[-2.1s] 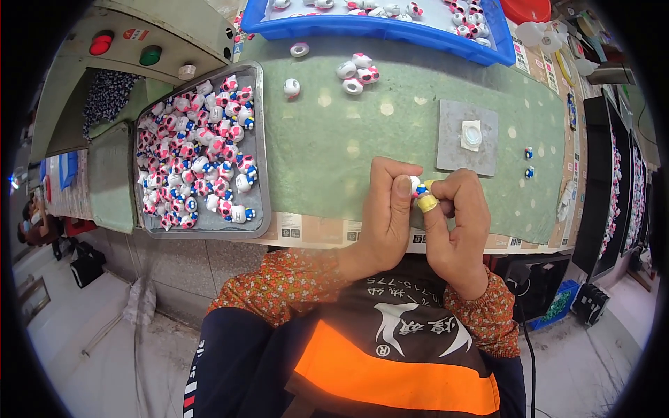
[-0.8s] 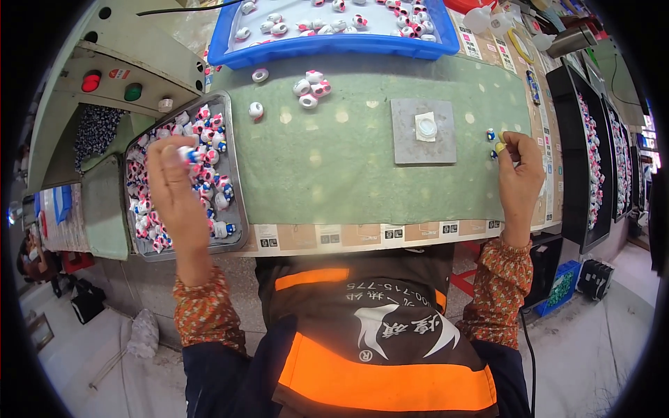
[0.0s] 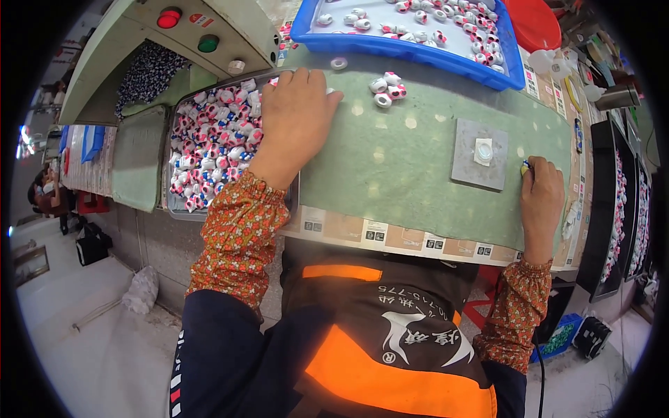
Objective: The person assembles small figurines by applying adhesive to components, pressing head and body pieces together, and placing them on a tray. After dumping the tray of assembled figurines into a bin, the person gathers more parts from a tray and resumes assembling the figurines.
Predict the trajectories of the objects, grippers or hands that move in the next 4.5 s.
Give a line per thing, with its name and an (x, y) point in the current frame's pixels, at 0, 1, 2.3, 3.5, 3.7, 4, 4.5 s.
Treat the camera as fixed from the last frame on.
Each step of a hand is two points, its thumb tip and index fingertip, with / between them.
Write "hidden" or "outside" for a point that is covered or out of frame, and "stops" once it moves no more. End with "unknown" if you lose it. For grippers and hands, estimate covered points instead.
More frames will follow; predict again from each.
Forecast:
white and pink figurine head: (330, 94) (379, 159) (427, 182) (303, 126) hidden hidden hidden
blue figurine body: (526, 164) (485, 149) (439, 187) (309, 131) hidden hidden hidden
blue figurine body: (536, 188) (536, 188) (536, 188) (532, 188) (532, 188) (537, 188) (520, 177)
left hand: (333, 92)/(318, 90) (362, 129)/(401, 158) (414, 165)/(435, 177) (294, 114)/(311, 122) (242, 120)/(240, 121) (299, 108)/(291, 100) (394, 113)/(389, 98)
right hand: (529, 171)/(531, 163) (497, 156)/(496, 143) (447, 197)/(452, 185) (525, 197)/(529, 188) (542, 201)/(541, 187) (539, 197)/(541, 183) (528, 184)/(528, 174)

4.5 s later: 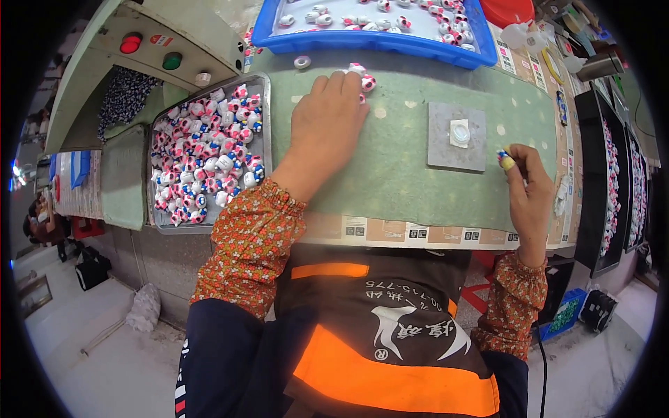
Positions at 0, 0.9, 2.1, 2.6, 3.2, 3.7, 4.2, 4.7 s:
white and pink figurine head: (361, 98) (373, 148) (397, 173) (395, 183) (324, 156) hidden hidden hidden
blue figurine body: (503, 156) (459, 130) (401, 176) (398, 183) (311, 162) hidden hidden hidden
metal tray: (210, 157) (210, 157) (210, 157) (210, 157) (210, 157) (210, 157) (221, 160) (236, 185)
pile of assembled figurines: (205, 156) (205, 156) (205, 156) (205, 156) (205, 156) (205, 156) (217, 154) (230, 179)
left hand: (363, 106)/(356, 90) (378, 139)/(389, 138) (381, 160)/(403, 175) (385, 173)/(400, 183) (315, 139)/(332, 148) (178, 171)/(176, 160) (161, 194)/(158, 190) (157, 218)/(158, 212)
right hand: (512, 163)/(511, 152) (475, 137)/(472, 129) (414, 186)/(417, 176) (405, 195)/(410, 189) (437, 176)/(439, 172) (449, 184)/(450, 179) (287, 187)/(290, 178) (307, 234)/(322, 220)

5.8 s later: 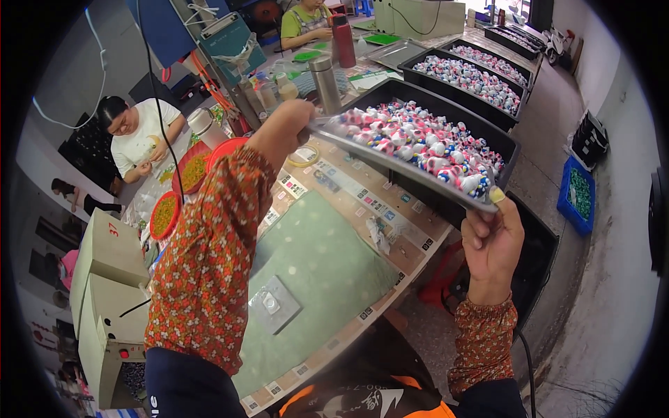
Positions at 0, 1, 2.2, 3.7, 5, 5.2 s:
metal tray: (408, 157) (455, 99) (233, 391) (216, 374) stops
handful of blue figurine bodies: hidden hidden hidden hidden (153, 378) (168, 390)
left hand: (313, 107)/(321, 109) outside/(408, 8) (211, 417)/(217, 408) (151, 335)/(139, 339) (134, 369)/(141, 369) (147, 382)/(156, 382)
right hand: (501, 190)/(489, 194) (527, 130)/(531, 115) (287, 398)/(277, 397) (303, 364)/(282, 361) stops

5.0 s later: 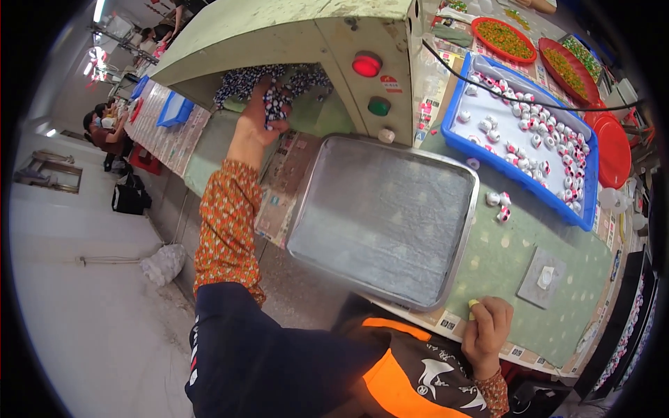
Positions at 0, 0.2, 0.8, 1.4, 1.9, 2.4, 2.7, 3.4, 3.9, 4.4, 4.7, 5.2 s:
handful of blue figurine bodies: (276, 106) (297, 148) (595, 292) (589, 282) stops
handful of white and pink figurine heads: hidden hidden hidden hidden hidden hidden hidden (530, 155) (530, 155) (524, 156) (531, 155) (506, 201)
left hand: (269, 76)/(279, 84) (287, 113)/(302, 128) (597, 308)/(588, 299) (595, 286)/(600, 287) (556, 120)/(561, 127) (533, 169)/(545, 140) (551, 200)/(572, 163) (539, 131)/(531, 108) (511, 156)/(482, 116) (537, 127)/(522, 134) (542, 117)/(542, 128) (526, 168)/(518, 169)
right hand: (476, 322)/(476, 304) (477, 324)/(478, 312) (503, 363)/(514, 358) (541, 354)/(552, 347) (578, 309)/(587, 294) (581, 299)/(589, 289) (578, 303)/(585, 294) (595, 296)/(605, 284) (550, 153)/(557, 138) (534, 135)/(535, 131) (541, 123)/(532, 122) (524, 183)/(527, 167)

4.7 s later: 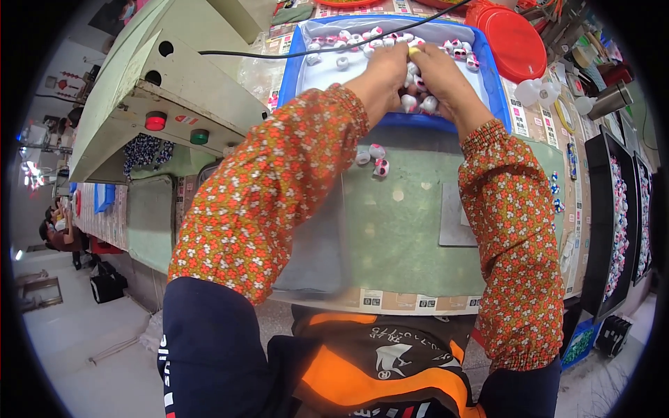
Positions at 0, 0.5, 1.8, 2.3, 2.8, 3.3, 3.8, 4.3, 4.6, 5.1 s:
metal tray: (293, 230) (293, 230) (293, 230) (270, 224) (270, 235) stops
handful of white and pink figurine heads: (415, 89) (387, 151) (387, 181) stops
white and pink figurine head: hidden hidden hidden (385, 259) (385, 259) (385, 259) (390, 258) (415, 270) (423, 268) (422, 257)
blue figurine body: (499, 204) (499, 204) (499, 204) (499, 204) (506, 192) (508, 226) (504, 230) (484, 210) (477, 209) (476, 215)
left hand: (407, 44)/(415, 55) (382, 107)/(383, 112) (335, 274)/(335, 248) (317, 296)/(323, 288) (318, 301)/(318, 297) (383, 257)/(384, 249) (384, 259)/(387, 245) (412, 264)/(431, 262) (422, 265)/(441, 258) (413, 244)/(437, 244)
right hand: (406, 51)/(401, 55) (393, 123)/(396, 104) (363, 249)/(359, 224) (457, 240)/(457, 225) (508, 199)/(507, 188) (512, 231)/(515, 221) (510, 235)/(511, 226) (491, 215)/(494, 205) (490, 215)/(486, 204) (485, 223)/(485, 213)

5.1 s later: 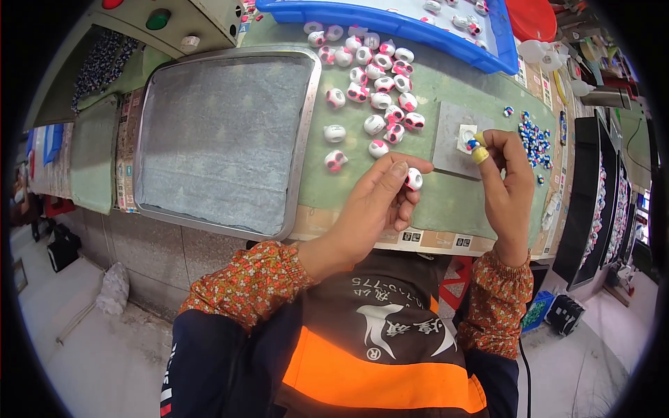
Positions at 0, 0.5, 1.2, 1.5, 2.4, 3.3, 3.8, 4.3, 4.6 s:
white and pink figurine head: (413, 179) (413, 184) (412, 197) (392, 176) (218, 158) stops
blue figurine body: (473, 144) (423, 188) (417, 199) (401, 179) (229, 162) stops
white and pink figurine head: (378, 149) (378, 149) (378, 149) (378, 149) (378, 149) (384, 165) (387, 164) (389, 164) (397, 169)
blue figurine body: hidden hidden hidden hidden (500, 120) (471, 140) (470, 137) (432, 167) (415, 175)
left hand: (402, 163)/(426, 169) (401, 172)/(420, 176) (403, 190)/(415, 187) (382, 155)/(402, 167) (354, 158)/(349, 146) (379, 152)/(394, 147) (372, 154)/(404, 158) (378, 145)/(404, 149) (383, 152)/(412, 157)
right hand: (481, 156)/(482, 146) (431, 196)/(434, 187) (416, 208)/(426, 203) (454, 177)/(459, 168) (502, 123)/(509, 116) (483, 147)/(481, 136) (481, 145)/(479, 134) (443, 174)/(444, 167) (424, 186)/(427, 177)

